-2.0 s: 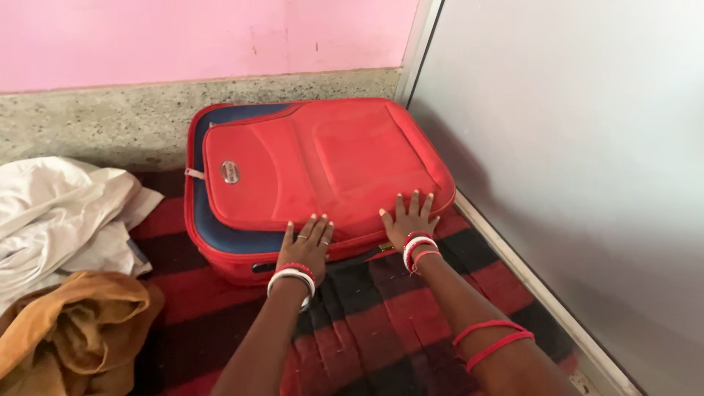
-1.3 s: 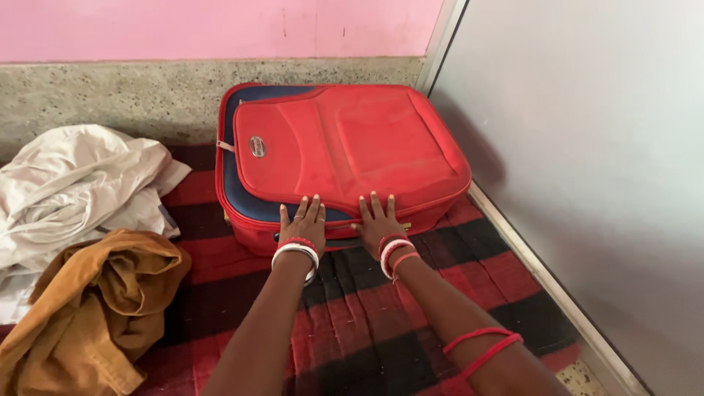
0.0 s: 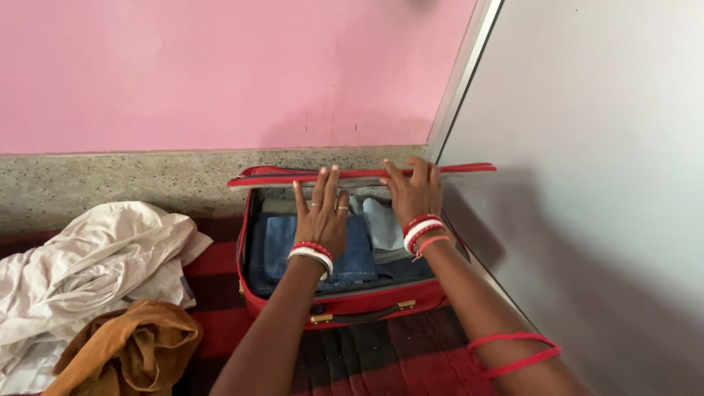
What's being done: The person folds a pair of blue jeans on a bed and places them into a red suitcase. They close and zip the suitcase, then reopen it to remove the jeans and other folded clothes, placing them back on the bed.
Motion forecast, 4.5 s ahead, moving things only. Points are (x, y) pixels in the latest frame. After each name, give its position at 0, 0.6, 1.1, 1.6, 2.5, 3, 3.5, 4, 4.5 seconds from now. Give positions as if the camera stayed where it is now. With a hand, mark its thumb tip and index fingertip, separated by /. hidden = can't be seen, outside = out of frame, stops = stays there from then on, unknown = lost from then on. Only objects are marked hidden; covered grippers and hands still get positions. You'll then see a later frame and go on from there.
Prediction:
red suitcase with hinged lid: (363, 178) (365, 151) (361, 149) (359, 153) (352, 121) (348, 114) (344, 125) (345, 118) (352, 125)
left hand: (341, 212)/(341, 192) (335, 162)/(339, 148) (331, 175)/(330, 170) (315, 185)/(318, 182) (305, 152)/(306, 149) (307, 153)/(309, 148) (307, 155)/(310, 149) (310, 170)/(315, 164) (320, 176)/(321, 169)
right hand: (384, 181)/(387, 165) (385, 139)/(394, 120) (378, 153)/(390, 121) (383, 161)/(387, 133) (373, 139)/(367, 108) (375, 139)/(370, 114) (364, 149)/(387, 119) (370, 152)/(387, 122) (372, 165)/(383, 136)

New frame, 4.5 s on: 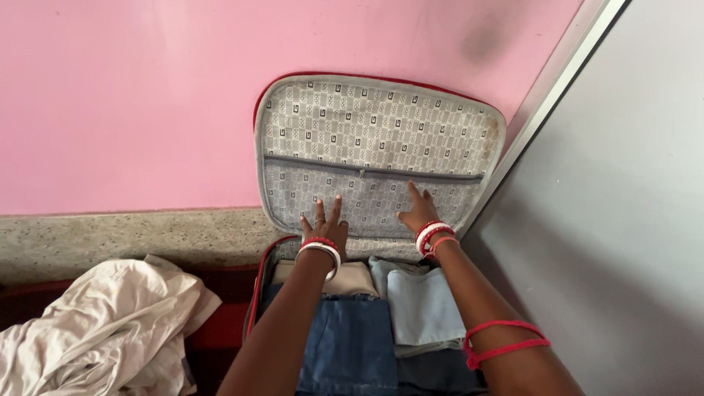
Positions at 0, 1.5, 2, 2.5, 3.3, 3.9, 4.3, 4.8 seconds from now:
folded blue jeans: (347, 341) (347, 341) (347, 341) (343, 334) (336, 318) (300, 291) (193, 290) (109, 335)
left hand: (339, 239)/(341, 228) (296, 376)/(286, 338) (304, 376)/(288, 338) (305, 361)/(292, 339) (282, 353)/(270, 323) (222, 327)/(215, 313) (91, 341)/(93, 326) (174, 372)/(154, 349)
right hand: (398, 215)/(413, 181) (368, 353)/(376, 326) (369, 357)/(400, 324) (381, 359)/(397, 346) (377, 339)/(389, 325) (339, 315)/(349, 299) (237, 310)/(252, 294) (209, 363)/(214, 332)

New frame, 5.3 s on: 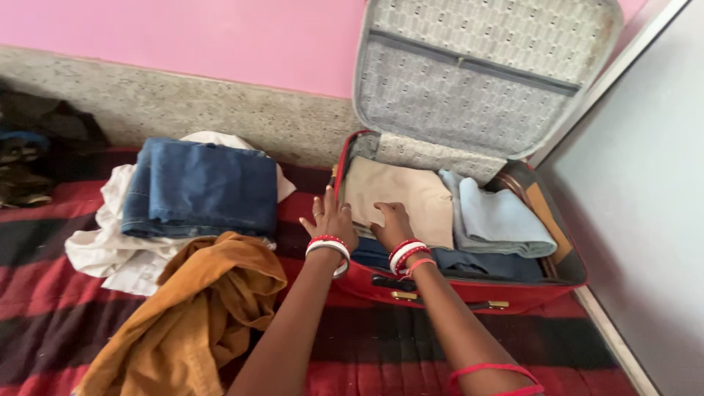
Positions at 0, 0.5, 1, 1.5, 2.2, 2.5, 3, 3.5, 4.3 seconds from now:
folded beige trousers: (400, 201) (400, 201) (391, 200) (406, 200) (413, 216) (430, 202) (350, 161) (208, 140) (175, 187)
left hand: (348, 227)/(346, 214) (372, 236)/(365, 215) (365, 225)/(340, 214) (361, 210)/(336, 215) (373, 229)/(367, 211) (394, 223)/(388, 200) (300, 179)/(302, 154) (162, 174)/(135, 145) (311, 220)/(296, 204)
right hand: (370, 225)/(376, 205) (423, 240)/(435, 224) (425, 234)/(434, 226) (461, 219)/(463, 222) (450, 240)/(459, 230) (470, 216)/(481, 206) (397, 181)/(408, 172) (264, 167)/(286, 148) (338, 219)/(340, 203)

